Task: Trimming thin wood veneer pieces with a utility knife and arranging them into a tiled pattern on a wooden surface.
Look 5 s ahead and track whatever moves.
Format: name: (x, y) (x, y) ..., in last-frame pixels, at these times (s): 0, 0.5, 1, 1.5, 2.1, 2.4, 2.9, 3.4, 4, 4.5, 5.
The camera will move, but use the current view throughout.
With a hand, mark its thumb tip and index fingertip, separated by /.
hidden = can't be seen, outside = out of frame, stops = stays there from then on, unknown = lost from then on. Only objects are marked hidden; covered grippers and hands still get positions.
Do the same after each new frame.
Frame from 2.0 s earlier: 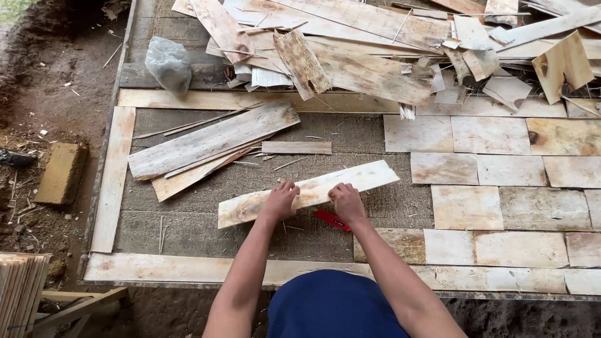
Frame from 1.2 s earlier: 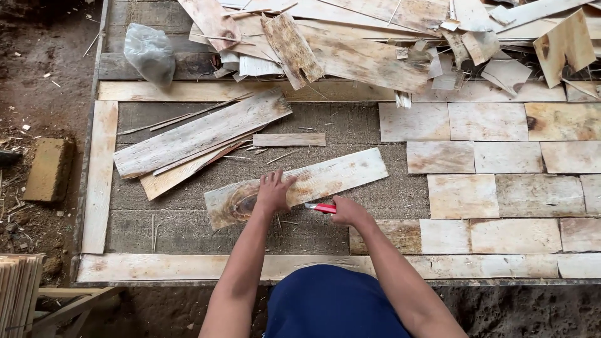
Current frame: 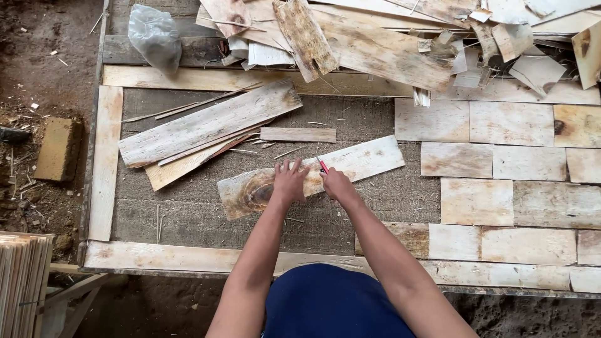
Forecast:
red utility knife: (324, 168) (322, 167) (324, 177) (330, 191) (332, 196) (336, 199) (321, 223) (319, 239) stops
pale whitish veneer piece: (362, 160) (362, 160) (362, 160) (362, 160) (362, 160) (362, 160) (359, 162) (368, 162) (373, 152) (340, 161) (330, 195)
veneer piece with a dark knot: (263, 190) (263, 190) (263, 190) (263, 190) (263, 190) (263, 190) (255, 195) (249, 191) (231, 180) (223, 196) (223, 196)
left hand: (305, 204)/(309, 171) (303, 203)/(309, 170) (303, 203)/(308, 170) (304, 204)/(309, 172) (303, 205)/(309, 175) (302, 206)/(309, 177) (292, 205)/(298, 162) (281, 212)/(285, 163) (257, 200)/(259, 152) (283, 193)/(279, 176) (288, 201)/(283, 189)
right hand: (319, 177)/(328, 181) (315, 176)/(325, 181) (318, 187)/(326, 192) (326, 205)/(332, 210) (327, 209)/(333, 212) (332, 206)/(333, 217) (319, 235)/(328, 228) (352, 172)/(347, 178) (349, 161)/(350, 170) (321, 181)/(321, 178) (382, 190)/(383, 185)

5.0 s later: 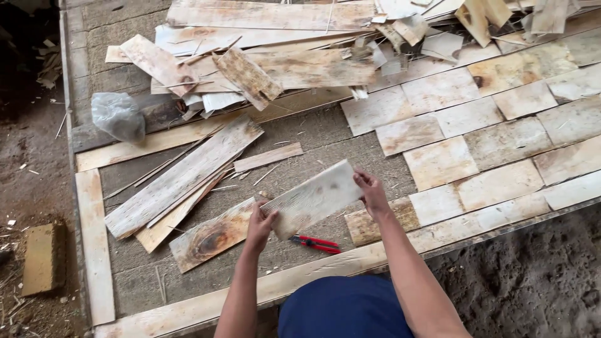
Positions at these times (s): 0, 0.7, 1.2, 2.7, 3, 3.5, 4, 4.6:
pale whitish veneer piece: (313, 198) (355, 211) (350, 202) (344, 162) stops
left hand: (276, 215)/(269, 206) (317, 198)/(315, 197) (309, 200)/(303, 201) (315, 172)/(306, 165) (328, 154)/(326, 147) (357, 136)/(345, 120) stops
right hand: (353, 174)/(353, 171) (381, 191)/(378, 189) (392, 186)/(389, 178) (384, 146)/(382, 143) (406, 123)/(403, 120) (414, 114)/(414, 109) stops

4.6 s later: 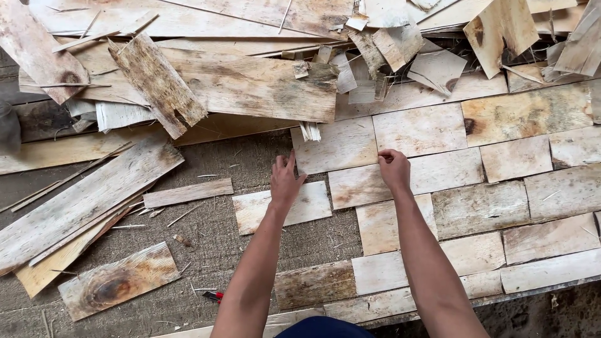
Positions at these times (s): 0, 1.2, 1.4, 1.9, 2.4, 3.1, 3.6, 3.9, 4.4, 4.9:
left hand: (305, 177)/(294, 152) (248, 224)/(233, 214) (250, 226)/(236, 214) (250, 220)/(236, 207) (267, 230)/(236, 206) (265, 230)/(235, 212) stops
right hand: (379, 159)/(378, 155) (329, 211)/(329, 208) (328, 213)/(330, 209) (328, 208)/(330, 202) (342, 212)/(344, 189) (345, 214)/(349, 171) stops

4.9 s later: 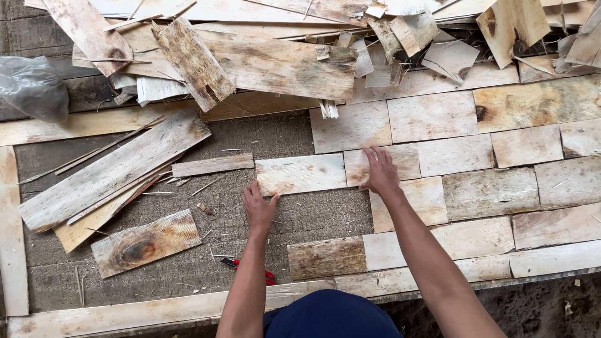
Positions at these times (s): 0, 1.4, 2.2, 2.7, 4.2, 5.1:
red utility knife: (267, 276) (267, 276) (267, 276) (267, 276) hidden (287, 253)
left hand: (279, 200)/(256, 184) (279, 199)/(258, 183) (278, 201)/(257, 184) (263, 220)/(259, 211) (255, 280)/(255, 284) (165, 263)/(143, 223)
right hand: (360, 191)/(364, 149) (361, 191)/(365, 149) (360, 191)/(366, 149) (356, 204)/(364, 175) (252, 299)/(247, 285) (278, 258)/(281, 254)

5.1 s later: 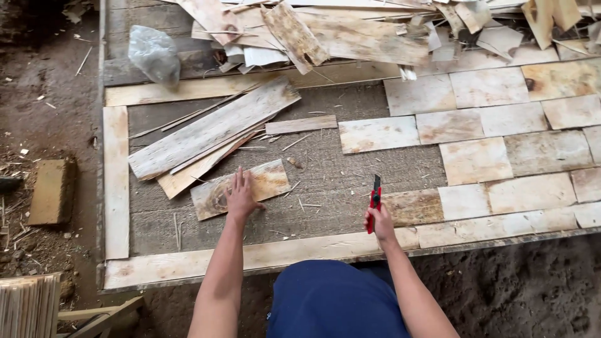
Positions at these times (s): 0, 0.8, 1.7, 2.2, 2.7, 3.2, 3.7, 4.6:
red utility knife: (374, 204) (351, 202) (332, 210) (331, 210) (333, 204) (343, 213) (349, 218) (326, 67)
veneer piece with a dark knot: (240, 189) (267, 176) (294, 179) (286, 183) (267, 191) stops
left hand: (266, 210)/(250, 172) (261, 170)/(261, 163) (281, 170)/(283, 166) (271, 175)/(273, 173) (263, 181)/(261, 176) (272, 188)/(271, 169) (279, 186)/(275, 179) (263, 163)/(254, 152)
right hand: (368, 207)/(369, 205) (336, 201)/(341, 205) (314, 219)/(316, 212) (316, 216)/(317, 213) (319, 209)/(321, 208) (331, 205)/(330, 221) (339, 215)/(333, 221) (313, 60)/(320, 65)

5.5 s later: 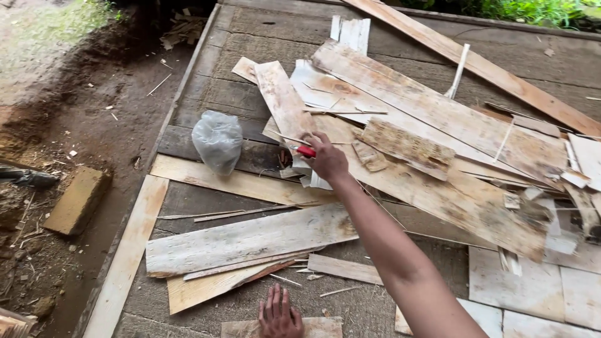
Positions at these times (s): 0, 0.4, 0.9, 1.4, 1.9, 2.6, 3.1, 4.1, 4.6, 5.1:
red utility knife: (304, 150) (317, 127) (368, 152) (391, 125) (384, 182) (473, 110) (513, 204) outside outside hidden
mottled brown veneer piece: (407, 147) (407, 147) (409, 147) (419, 131) (407, 129) stops
pinkish veneer piece with a small knot: (285, 105) (289, 91) (320, 94) (320, 94) (320, 94) (320, 94) (320, 94) hidden hidden hidden
long wide stained veneer sheet: (404, 183) (404, 183) (404, 183) (404, 183) (405, 173) (424, 108) (475, 152) (321, 316) (215, 334) outside
left hand: (296, 308)/(285, 288) (295, 309)/(285, 288) (296, 308)/(285, 288) (297, 309)/(286, 288) (298, 307)/(287, 286) (299, 306)/(289, 287) (297, 306)/(288, 285) (316, 315)/(305, 314) (192, 320)/outside outside
right hand: (300, 159)/(307, 140) (316, 121)/(323, 125) (353, 166)/(372, 134) (382, 133)/(386, 129) (389, 185)/(389, 173) (453, 118)/(461, 130) (496, 188)/(499, 187) outside outside outside/(360, 329)

